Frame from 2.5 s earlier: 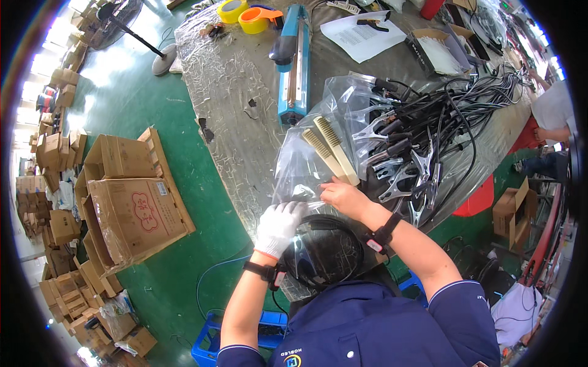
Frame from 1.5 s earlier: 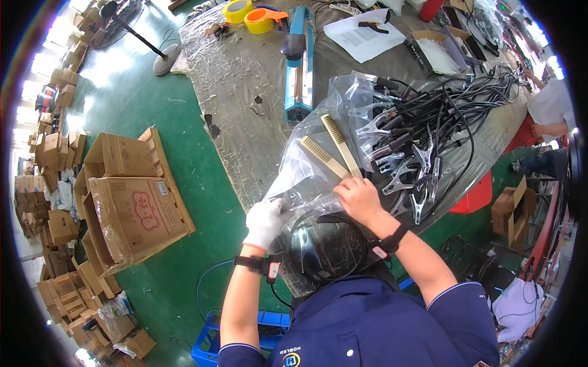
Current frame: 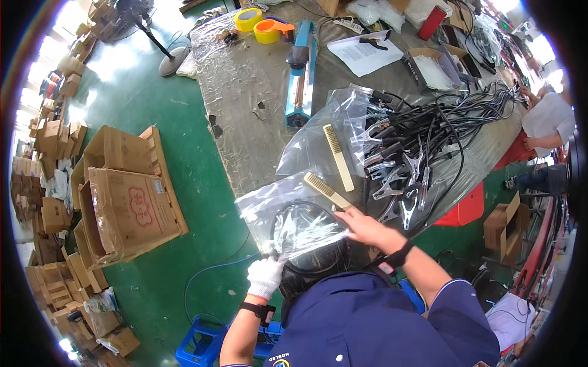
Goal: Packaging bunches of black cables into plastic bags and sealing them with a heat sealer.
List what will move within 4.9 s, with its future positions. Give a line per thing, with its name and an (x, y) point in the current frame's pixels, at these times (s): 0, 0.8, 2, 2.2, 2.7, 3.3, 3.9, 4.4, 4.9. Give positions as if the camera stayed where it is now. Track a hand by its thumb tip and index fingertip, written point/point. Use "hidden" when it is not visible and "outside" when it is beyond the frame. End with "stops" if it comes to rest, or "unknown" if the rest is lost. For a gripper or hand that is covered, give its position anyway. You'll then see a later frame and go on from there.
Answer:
wooden wire brush: (328, 192) (330, 254) (311, 229) (314, 235) (323, 247) hidden hidden (252, 93) (252, 93)
clear plastic bag: (290, 216) (294, 208) (282, 208) (283, 209) (303, 239) (273, 213) (211, 98) (251, 96) (251, 96)
black cable with clamp: (310, 239) (310, 239) (310, 239) (310, 239) (308, 250) (278, 250) (214, 104) (252, 88) (252, 88)
black cable with clamp: (455, 151) (455, 151) (455, 151) (455, 151) (455, 151) hidden hidden (403, 116) (493, 109)
left hand: (280, 263)/(284, 254) (291, 257)/(301, 241) (282, 262)/(287, 250) (275, 255)/(275, 243) (290, 291)/(291, 273) (181, 249)/(186, 199) (154, 110)/(161, 105) (251, 185)/(246, 173) (302, 170)/(299, 150)
right hand: (347, 230)/(337, 209) (339, 280)/(345, 271) (320, 255)/(324, 239) (325, 244)/(329, 223) (359, 261)/(343, 249) (369, 173)/(350, 163) (260, 46)/(250, 48) (413, 122)/(415, 106) (518, 99)/(514, 102)

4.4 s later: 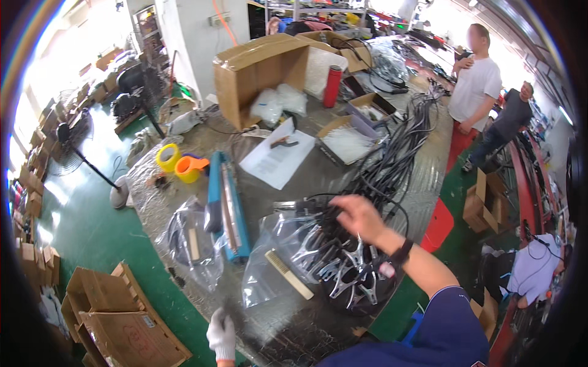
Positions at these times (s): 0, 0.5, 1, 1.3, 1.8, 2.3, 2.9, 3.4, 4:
black cable with clamp: (338, 197) (437, 136) (518, 158) (527, 272) (482, 356) (425, 263) (435, 247) (364, 299) outside
left hand: (228, 319)/(220, 309) (260, 304)/(251, 290) (369, 325)/(370, 299) outside/(326, 353) outside/(326, 346) outside/(298, 358) (310, 354)/(325, 360) outside (216, 350)/(227, 339)
right hand: (342, 218)/(338, 202) (435, 142)/(432, 144) (564, 164)/(552, 146) unknown

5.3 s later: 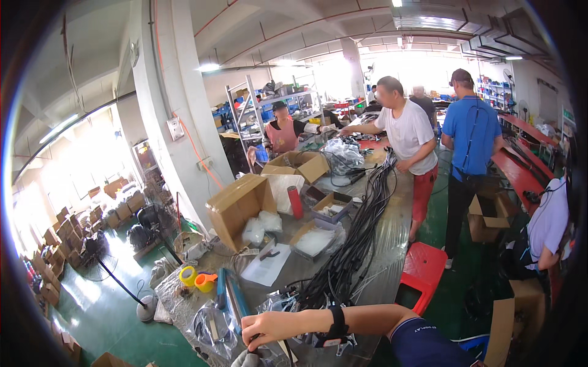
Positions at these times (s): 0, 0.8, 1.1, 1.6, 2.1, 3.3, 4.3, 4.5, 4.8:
wooden wire brush: (283, 343) (283, 343) (283, 343) (283, 343) (283, 343) (283, 316) (276, 337) stops
clear plastic bag: (276, 306) (276, 306) (276, 306) (276, 306) (276, 306) (233, 342) (244, 366) outside (242, 364)
black cable with clamp: (276, 347) outside outside outside stops
left hand: (244, 352)/(258, 354) outside outside outside outside outside outside outside outside
right hand: (253, 350)/(251, 345) outside (291, 365)/outside outside outside (297, 331)/(289, 316) outside stops

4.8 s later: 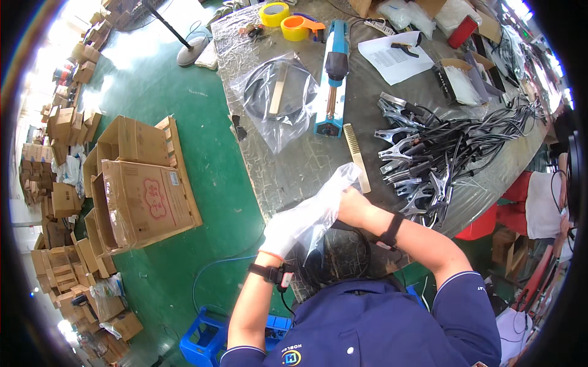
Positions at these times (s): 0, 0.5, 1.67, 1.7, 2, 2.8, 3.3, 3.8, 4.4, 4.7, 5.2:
wooden wire brush: (356, 158) (356, 158) (356, 158) (356, 158) (356, 158) (356, 158) (356, 158) (356, 154) (331, 245) (323, 243) (323, 243)
clear plastic bag: (314, 211) (317, 218) (315, 223) (316, 218) (309, 218) (302, 207) (336, 236) (306, 208) (308, 210) (302, 209) (296, 213)
black cable with clamp: (335, 255) (335, 255) (335, 255) (335, 255) (335, 255) (335, 255) (347, 248) (321, 234) stops
left hand: (317, 219)/(313, 205) (315, 228)/(311, 218) (331, 231)/(336, 214) (329, 228)/(334, 211) (278, 219)/(262, 217) (270, 225)/(267, 226) (312, 281)/(313, 275) (295, 255)/(296, 243) (299, 243)/(309, 225) (294, 259)/(305, 245) (287, 256)/(271, 238)
right hand: (330, 209)/(326, 203) (335, 227)/(337, 217) (349, 213)/(349, 211) (347, 212)/(347, 210) (348, 212)/(342, 204) (343, 206)/(337, 201) (379, 248)/(371, 232) (352, 182)/(360, 159) (337, 265)/(334, 250) (339, 242)/(346, 228) (336, 224)/(327, 201)

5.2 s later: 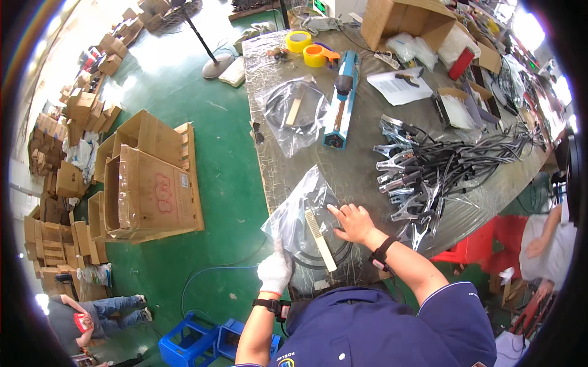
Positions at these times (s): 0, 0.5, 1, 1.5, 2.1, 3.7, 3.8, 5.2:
wooden wire brush: (321, 241) (321, 241) (295, 287) (164, 282) hidden hidden hidden hidden
clear plastic bag: (300, 213) (311, 225) (298, 270) (174, 267) (155, 194) (317, 105) (316, 106) (308, 98)
black cable with clamp: (318, 235) (318, 235) (298, 277) (168, 279) hidden (310, 98) (309, 98) (307, 95)
blue heat sealer: (342, 100) (342, 100) (342, 100) (342, 100) (342, 100) (342, 100) (342, 100) (345, 88)
left hand: (286, 256)/(273, 236) (289, 261)/(278, 244) (238, 286)/(229, 246) (136, 256)/(141, 235) (133, 166)/(142, 153) (344, 82)/(341, 88) (342, 83)/(340, 89) (300, 107)/(314, 91)
right hand: (335, 229)/(329, 205) (353, 225)/(339, 211) (373, 276)/(356, 280) (223, 263)/(227, 254) (145, 200)/(156, 196) (360, 137)/(373, 140) (370, 125)/(383, 131) (338, 126)/(349, 113)

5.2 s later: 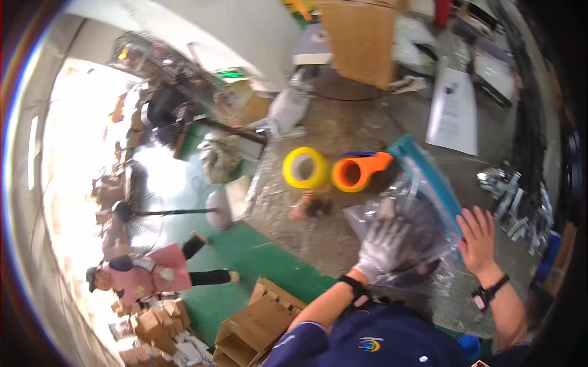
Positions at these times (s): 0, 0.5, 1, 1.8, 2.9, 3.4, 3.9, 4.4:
wooden wire brush: hidden hidden hidden hidden (394, 231) (400, 231) (400, 241) (460, 299)
clear plastic bag: (424, 282) (424, 282) (424, 282) (424, 282) (424, 282) (424, 282) (424, 282) (415, 256)
clear plastic bag: (406, 234) (424, 217) (434, 215) (417, 219) (410, 227) (415, 228) (412, 239) (480, 293)
black cable with clamp: (406, 237) hidden hidden hidden (409, 231) (412, 233) (407, 239) (470, 299)
blue heat sealer: (432, 188) (452, 192) (471, 196) (436, 189) (443, 192) (448, 200) (457, 207) (457, 207)
left hand: (407, 249)/(406, 222) (416, 241)/(417, 216) (428, 236)/(435, 214) unknown

